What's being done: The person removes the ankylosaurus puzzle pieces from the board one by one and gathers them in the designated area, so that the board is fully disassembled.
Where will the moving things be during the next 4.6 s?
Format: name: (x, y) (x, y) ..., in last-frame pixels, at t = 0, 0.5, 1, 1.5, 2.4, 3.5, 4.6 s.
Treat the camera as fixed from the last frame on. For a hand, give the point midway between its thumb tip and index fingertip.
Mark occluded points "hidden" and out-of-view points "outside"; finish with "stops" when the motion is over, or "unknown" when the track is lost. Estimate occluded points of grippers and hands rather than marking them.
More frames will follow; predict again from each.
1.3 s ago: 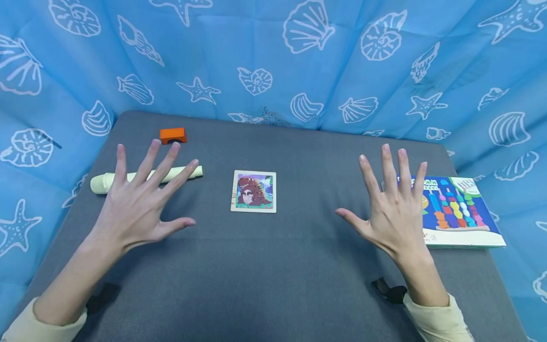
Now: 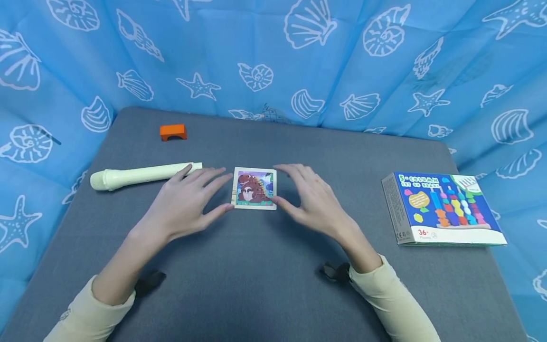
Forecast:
purple and brown corner puzzle piece: (244, 178) (244, 178) (244, 177) (243, 177) (242, 176) (288, 170) hidden
left hand: (237, 193) (250, 202) stops
right hand: (278, 183) (252, 177) (247, 178) (248, 178) (248, 175) (295, 168) (289, 169)

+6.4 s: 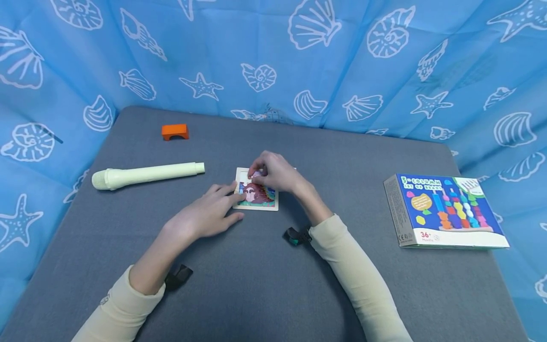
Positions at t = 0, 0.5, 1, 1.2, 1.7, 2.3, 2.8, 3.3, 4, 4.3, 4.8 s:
purple and brown edge puzzle piece: (256, 177) (257, 176) (257, 177) (257, 178) (258, 177) (267, 173) (294, 168) (308, 169) (306, 174) stops
left hand: (250, 206) (250, 206) (250, 206) (250, 205) (262, 213) stops
right hand: (256, 178) (258, 177) (259, 180) (258, 181) (261, 180) (272, 174) (300, 168) (315, 169) (316, 170) (313, 170) (293, 175)

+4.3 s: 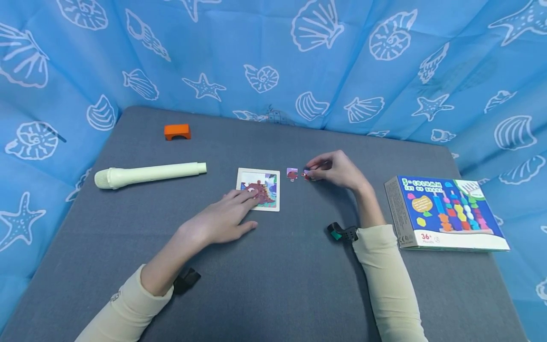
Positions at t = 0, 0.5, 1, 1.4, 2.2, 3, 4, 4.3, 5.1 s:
purple, white and green corner puzzle piece: (271, 179) (271, 179) (271, 179) (272, 178) (273, 178) (282, 175) (327, 175) (329, 176) hidden
right hand: (314, 171) (295, 175) (275, 179) (272, 183) (273, 184) (289, 175) (332, 174) (334, 175) (330, 173)

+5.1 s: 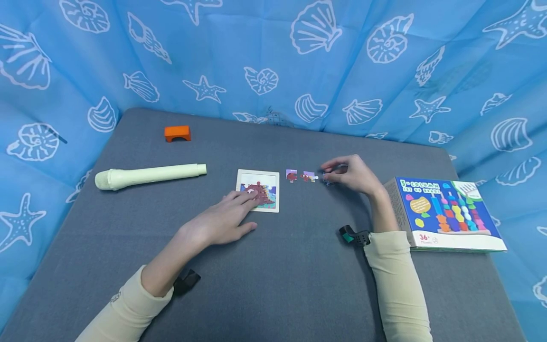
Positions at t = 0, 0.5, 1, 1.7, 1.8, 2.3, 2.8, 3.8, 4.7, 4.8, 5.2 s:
blue and pink dinosaur face puzzle piece: (245, 188) (245, 188) (245, 188) (245, 189) (245, 189) (245, 189) (259, 187) (292, 196) stops
right hand: (329, 174) (300, 178) (269, 181) (249, 187) (249, 188) (249, 186) (267, 184) (298, 194) (297, 190) (295, 190) (279, 191)

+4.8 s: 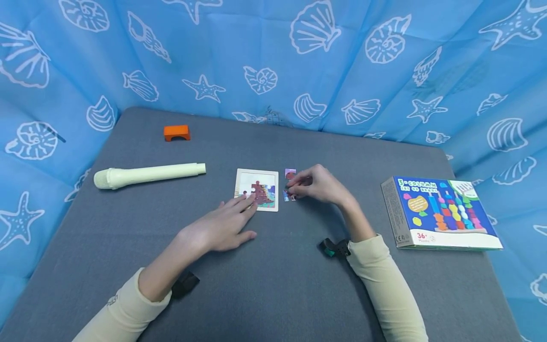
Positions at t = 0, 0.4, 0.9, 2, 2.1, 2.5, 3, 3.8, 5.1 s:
reddish-brown dinosaur body puzzle piece: (258, 189) (258, 189) (258, 188) (259, 188) (261, 188) (274, 192) (304, 194) (310, 195) hidden
right hand: (294, 189) (278, 190) (263, 186) (265, 185) (267, 185) (283, 189) (312, 192) (318, 190) (271, 189)

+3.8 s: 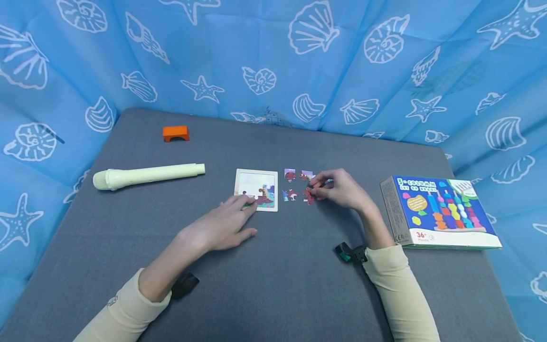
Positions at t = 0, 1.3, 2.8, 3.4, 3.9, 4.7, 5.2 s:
blue and tan dinosaur tail puzzle piece: (269, 191) (268, 190) (297, 194) (325, 195) stops
left hand: (263, 218) (263, 218) (263, 218) (263, 219) (263, 219) (262, 224) (269, 234)
right hand: (317, 190) (270, 189) (302, 194) (330, 196) (332, 196) (308, 194) (263, 196)

